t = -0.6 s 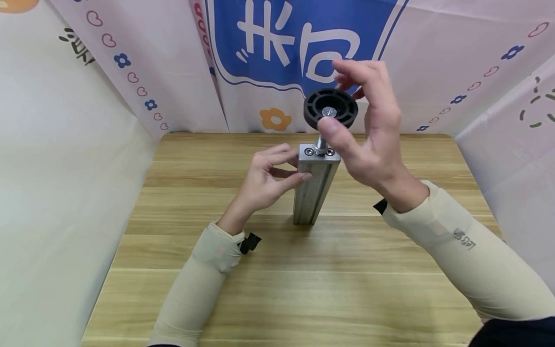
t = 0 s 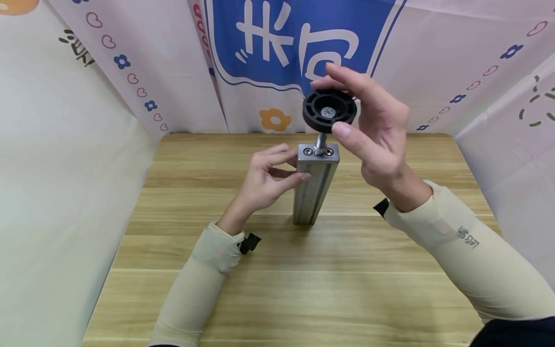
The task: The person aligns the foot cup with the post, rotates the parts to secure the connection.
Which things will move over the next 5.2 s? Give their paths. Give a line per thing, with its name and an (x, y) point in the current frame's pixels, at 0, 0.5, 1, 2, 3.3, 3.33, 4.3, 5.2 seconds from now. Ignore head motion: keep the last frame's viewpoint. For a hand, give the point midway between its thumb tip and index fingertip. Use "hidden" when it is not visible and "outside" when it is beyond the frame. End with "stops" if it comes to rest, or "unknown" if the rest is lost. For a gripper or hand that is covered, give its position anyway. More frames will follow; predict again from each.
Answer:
right hand: (322, 101) (311, 96) (321, 91) (312, 97) (311, 97) (311, 98) (323, 94) (325, 92)

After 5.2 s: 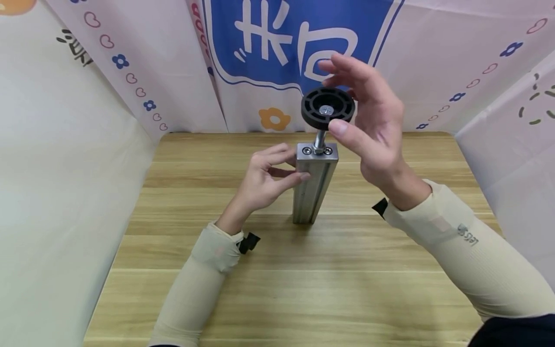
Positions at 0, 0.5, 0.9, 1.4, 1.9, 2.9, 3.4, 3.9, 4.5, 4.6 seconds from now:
right hand: (323, 91) (320, 95) (312, 96) (311, 95) (325, 99) (316, 95) (322, 98) (310, 97) (322, 97) (321, 101)

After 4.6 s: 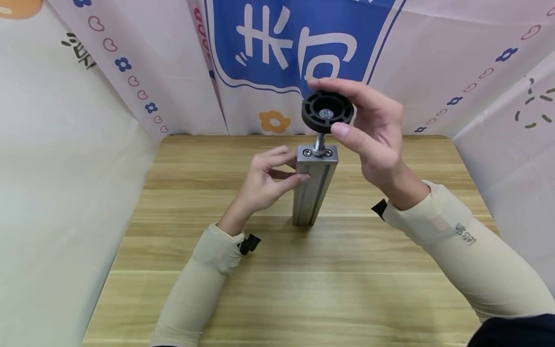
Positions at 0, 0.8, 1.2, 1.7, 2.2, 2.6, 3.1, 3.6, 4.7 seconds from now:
right hand: (322, 104) (313, 99) (323, 93) (322, 102) (313, 101) (319, 97) (321, 103) (315, 99) (319, 103)

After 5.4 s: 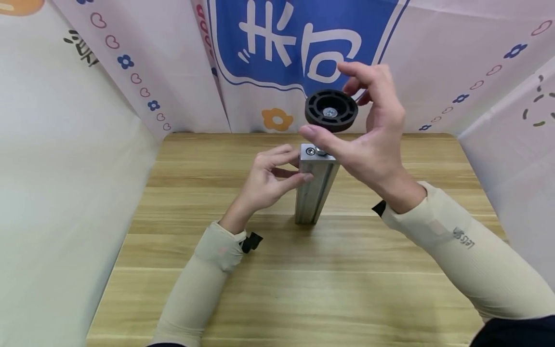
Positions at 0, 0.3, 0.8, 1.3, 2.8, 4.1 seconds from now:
right hand: (315, 96) (331, 90) (332, 89) (319, 94) (313, 91) (312, 98)

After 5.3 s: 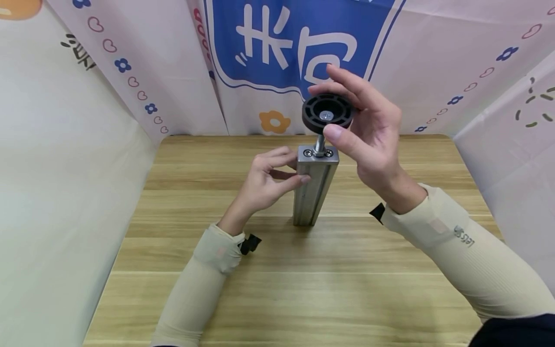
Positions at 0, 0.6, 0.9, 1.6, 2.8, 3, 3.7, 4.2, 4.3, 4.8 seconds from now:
right hand: (321, 98) (310, 100) (328, 90) (326, 99) (320, 103) (320, 103) (311, 98) (325, 103) (324, 103) (320, 100)

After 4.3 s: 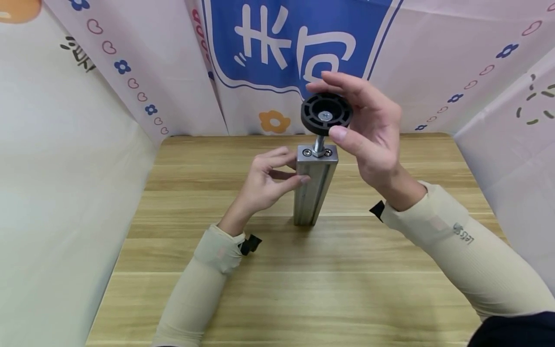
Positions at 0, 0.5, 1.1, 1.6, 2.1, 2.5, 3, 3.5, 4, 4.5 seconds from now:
left hand: (299, 168) (300, 168) (299, 167) (300, 168) (299, 167) (299, 167) (298, 169) (297, 176) (293, 188) (290, 202)
right hand: (321, 103) (318, 100) (308, 105) (321, 103) (312, 106) (311, 106) (316, 103) (317, 117) (322, 128) (328, 140)

